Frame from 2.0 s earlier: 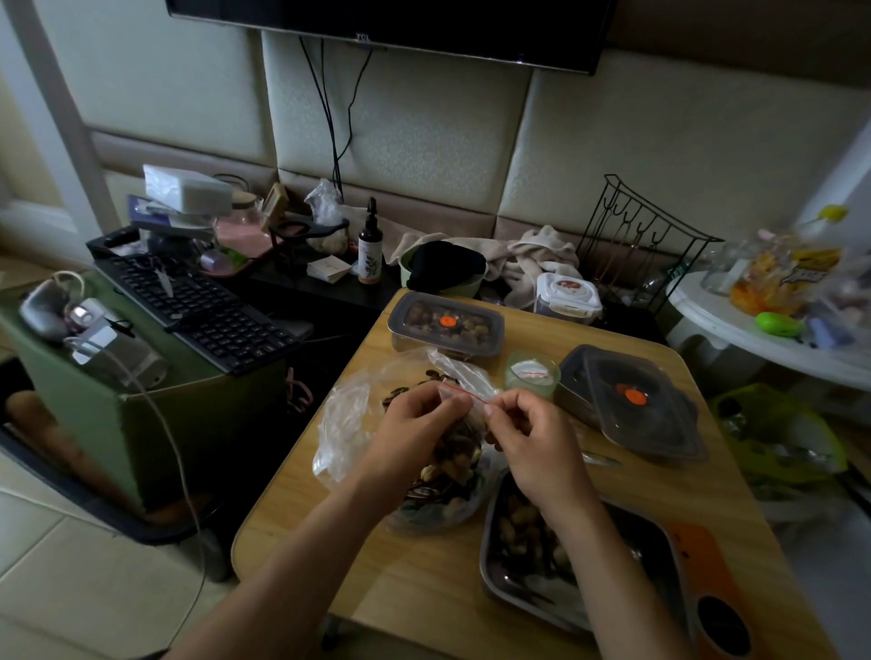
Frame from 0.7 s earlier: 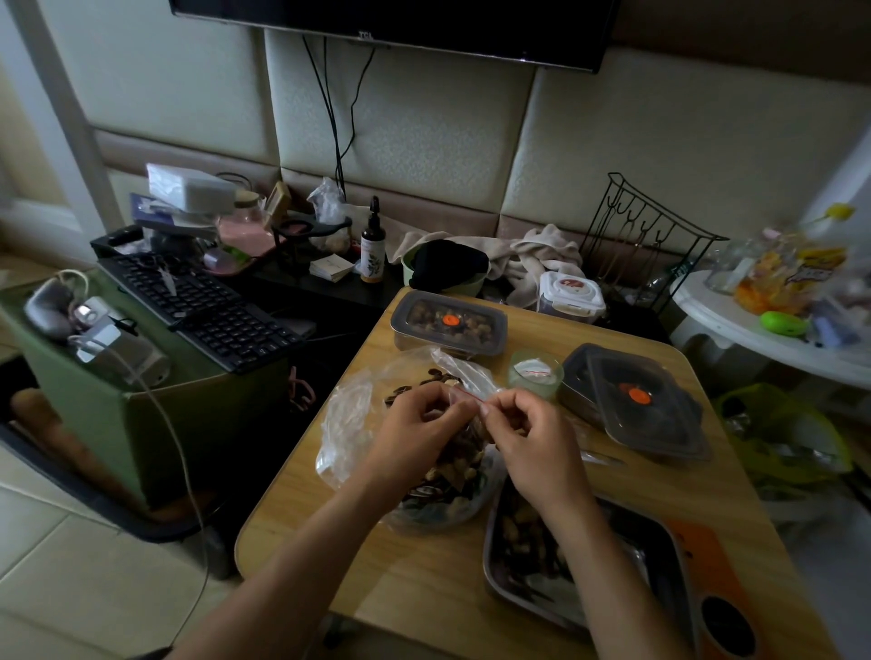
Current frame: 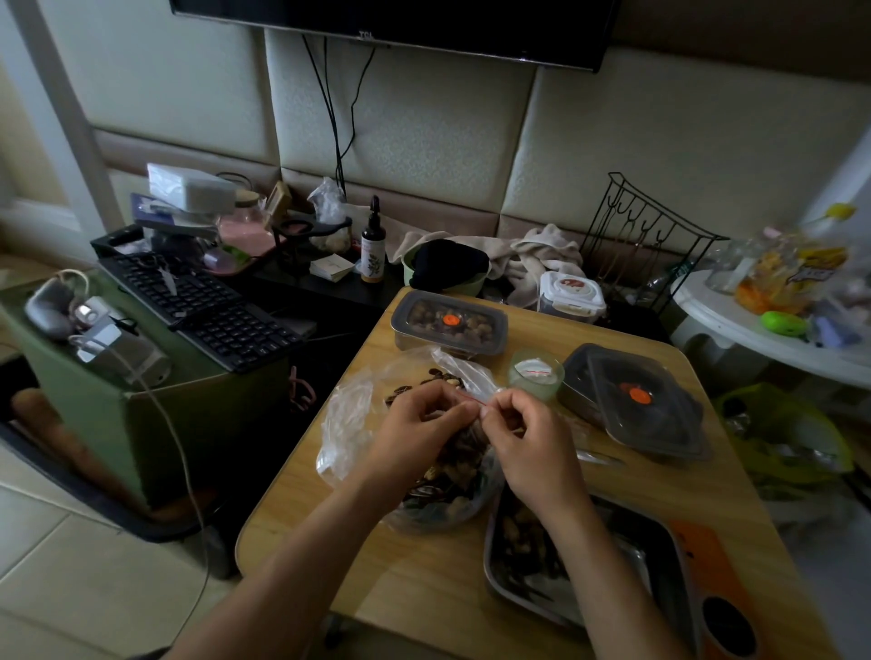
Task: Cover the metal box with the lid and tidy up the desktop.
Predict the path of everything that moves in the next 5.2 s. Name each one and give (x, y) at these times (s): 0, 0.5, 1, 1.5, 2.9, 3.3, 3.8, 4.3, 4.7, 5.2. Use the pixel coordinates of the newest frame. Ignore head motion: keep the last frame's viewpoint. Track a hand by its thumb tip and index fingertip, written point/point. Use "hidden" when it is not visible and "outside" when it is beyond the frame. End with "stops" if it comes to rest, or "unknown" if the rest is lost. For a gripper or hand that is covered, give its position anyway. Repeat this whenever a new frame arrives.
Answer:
small clear zip bag of nuts and seeds: (461, 452) (460, 449) (460, 450) (461, 449) (534, 507) (588, 539) (578, 542) (574, 540) (565, 532) (534, 534)
small clear zip bag with red seal: hidden hidden hidden hidden hidden (576, 437) (576, 437) (576, 437) (576, 437) (540, 427)
left hand: (475, 405)/(476, 414) (467, 396)/(470, 407) (464, 395)/(468, 409) (460, 388)/(467, 401) (535, 467)/(532, 437) (548, 534)/(561, 522) (584, 552)/(599, 519) (590, 553)/(598, 520) (561, 520)/(580, 503) (471, 437)/(487, 442)
right hand: (484, 407)/(482, 422) (476, 405)/(476, 417) (477, 405)/(477, 417) (480, 403)/(478, 411) (555, 451)/(536, 446) (659, 526)/(632, 524) (610, 581)/(606, 527) (609, 572)/(612, 515) (616, 483)/(624, 496) (544, 420)/(540, 437)

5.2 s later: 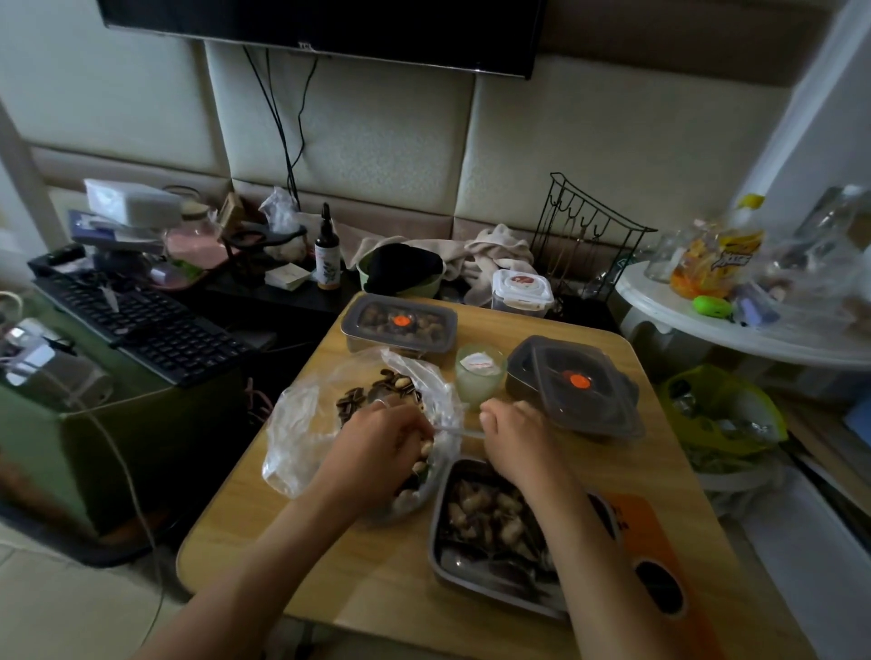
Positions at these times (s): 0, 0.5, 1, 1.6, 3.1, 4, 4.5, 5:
small clear zip bag with red seal: (482, 416) (449, 410) (404, 406) (377, 397) (384, 421) (375, 420) (381, 423) (398, 441)
left hand: (415, 430)/(431, 434) (407, 405)/(420, 398) (394, 399)/(396, 403) (376, 394)/(364, 407) (407, 438)/(387, 391) (397, 425)/(377, 413) (410, 432)/(386, 413) (424, 453)/(400, 432)
right hand: (489, 410)/(487, 427) (482, 384)/(480, 406) (416, 376)/(407, 394) (388, 373)/(390, 380) (386, 409)/(379, 414) (378, 398)/(379, 425) (456, 402)/(454, 416) (507, 438)/(512, 436)

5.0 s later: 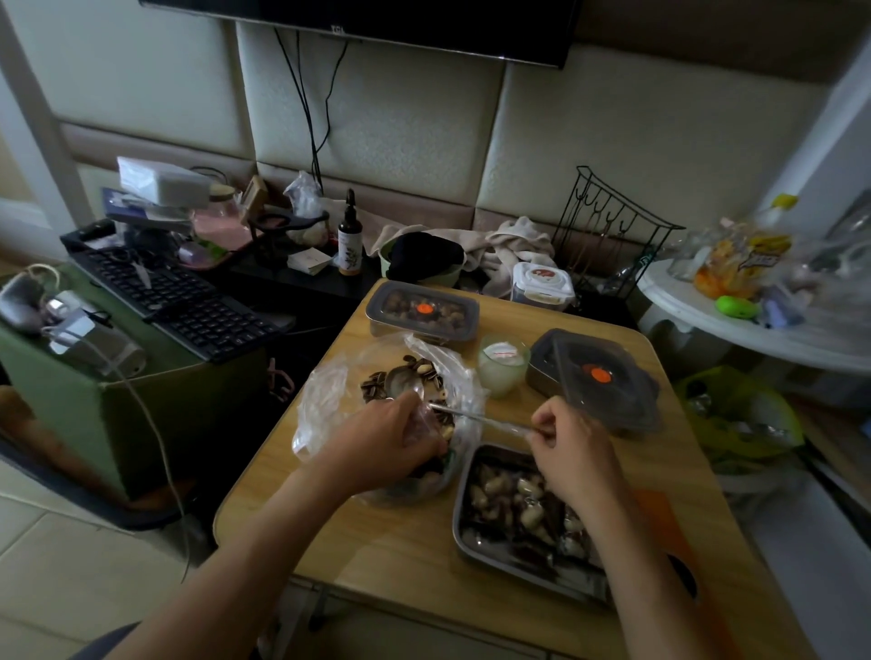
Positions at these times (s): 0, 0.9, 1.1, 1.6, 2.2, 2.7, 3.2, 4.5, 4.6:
small clear zip bag with red seal: (423, 425) (402, 460) (396, 413) (386, 444) (391, 428) (383, 420) (393, 403) (390, 395) (391, 395)
long metal spoon: (476, 418) (442, 361) (423, 359) (424, 362) (459, 379) (474, 372) (480, 368) (431, 347) (431, 349)
left hand: (449, 437)/(424, 416) (400, 457)/(417, 435) (398, 425)/(403, 402) (379, 441)/(380, 440) (388, 424)/(380, 430) (407, 437)/(387, 424) (405, 418)/(385, 398) (422, 415)/(372, 384) (421, 414)/(376, 390)
right hand: (529, 427)/(535, 425) (496, 344)/(479, 351) (490, 341)/(467, 354) (497, 342)/(470, 358) (532, 341)/(499, 370) (565, 337)/(523, 363) (571, 336)/(527, 360) (506, 345)/(481, 359) (511, 344)/(484, 357)

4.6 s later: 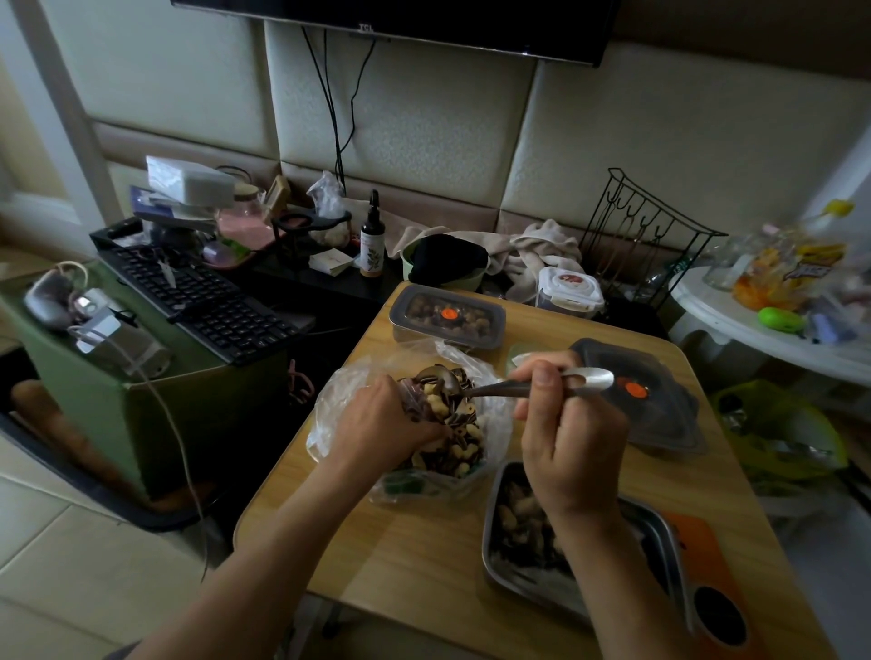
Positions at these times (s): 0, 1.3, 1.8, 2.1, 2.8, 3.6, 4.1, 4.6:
small clear zip bag with red seal: (415, 406) (445, 394) (450, 399) (445, 397) (395, 421) (402, 429) stops
long metal spoon: (504, 389) (530, 376) (524, 387) (567, 375) (508, 409) (525, 407) (527, 399) (521, 403)
left hand: (447, 426)/(400, 400) (482, 398)/(456, 389) (486, 404)/(459, 386) (468, 400)/(454, 393) (413, 424)/(409, 418) (411, 433)/(411, 424) (413, 438)/(405, 442) (410, 438)/(402, 438)
right hand: (554, 362)/(520, 373) (578, 379)/(544, 371) (566, 389)/(532, 380) (638, 365)/(592, 364) (542, 361)/(538, 372) (573, 356)/(562, 373) (564, 351)/(559, 369) (561, 368)/(545, 377)

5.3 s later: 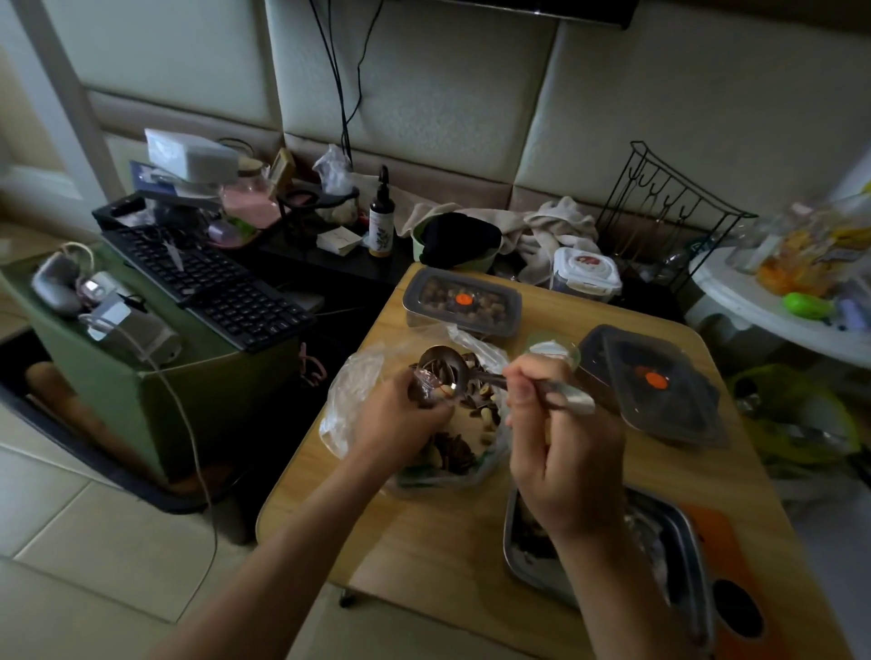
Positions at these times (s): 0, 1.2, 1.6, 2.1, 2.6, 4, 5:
small clear zip bag with red seal: (430, 391) (396, 380) (397, 388) (400, 393) (415, 400) (427, 392) (446, 404)
long metal spoon: (495, 380) (494, 415) (516, 414) (530, 395) (532, 372) (514, 392) (578, 421)
left hand: (450, 399)/(429, 394) (414, 376)/(407, 373) (411, 385)/(405, 383) (411, 397)/(405, 391) (432, 407)/(413, 394) (449, 393)/(435, 381) (475, 416)/(454, 378)
right hand: (530, 372)/(509, 376) (567, 353)/(545, 384) (584, 362)/(566, 386) (583, 362)/(570, 376) (590, 357)/(565, 362) (544, 381)/(524, 399) (471, 405)/(471, 407)

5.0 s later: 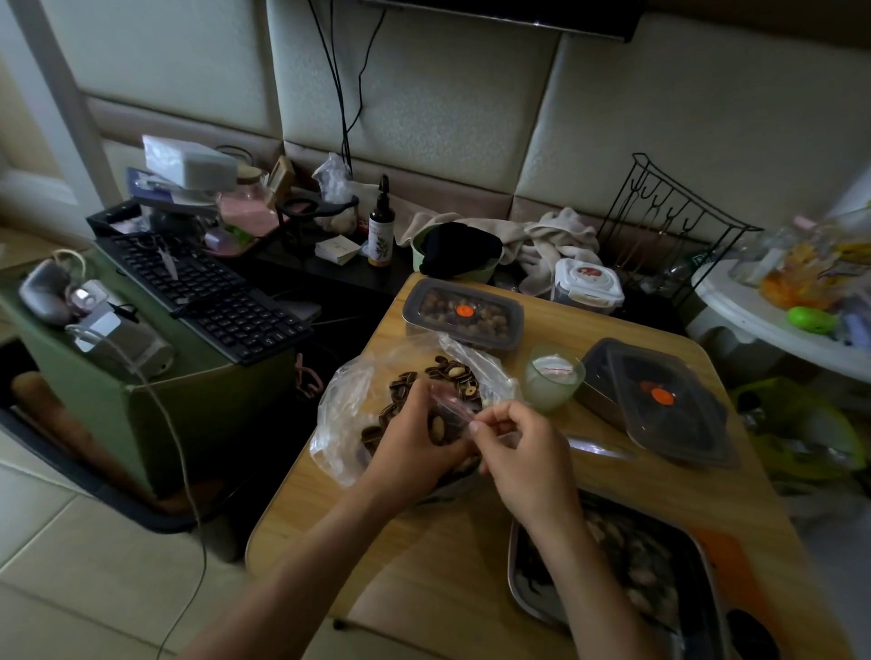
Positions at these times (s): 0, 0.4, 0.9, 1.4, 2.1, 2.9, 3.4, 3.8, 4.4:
small clear zip bag with red seal: (449, 422) (454, 419) (455, 439) (452, 436) (461, 435) (459, 443) stops
left hand: (479, 435)/(457, 395) (482, 426)/(469, 391) (456, 392)/(475, 392) (420, 374)/(447, 375) (465, 407)/(462, 386) (466, 401)/(476, 409) (465, 401)/(476, 411) (468, 401)/(480, 412) (472, 406)/(476, 413)
right hand: (475, 423)/(475, 426) (487, 405)/(486, 411) (488, 411)/(488, 417) (489, 416)/(488, 423) (496, 403)/(492, 411) (486, 409)/(481, 412) (485, 411)/(481, 418) (480, 411)/(475, 421) (476, 412)/(478, 425)

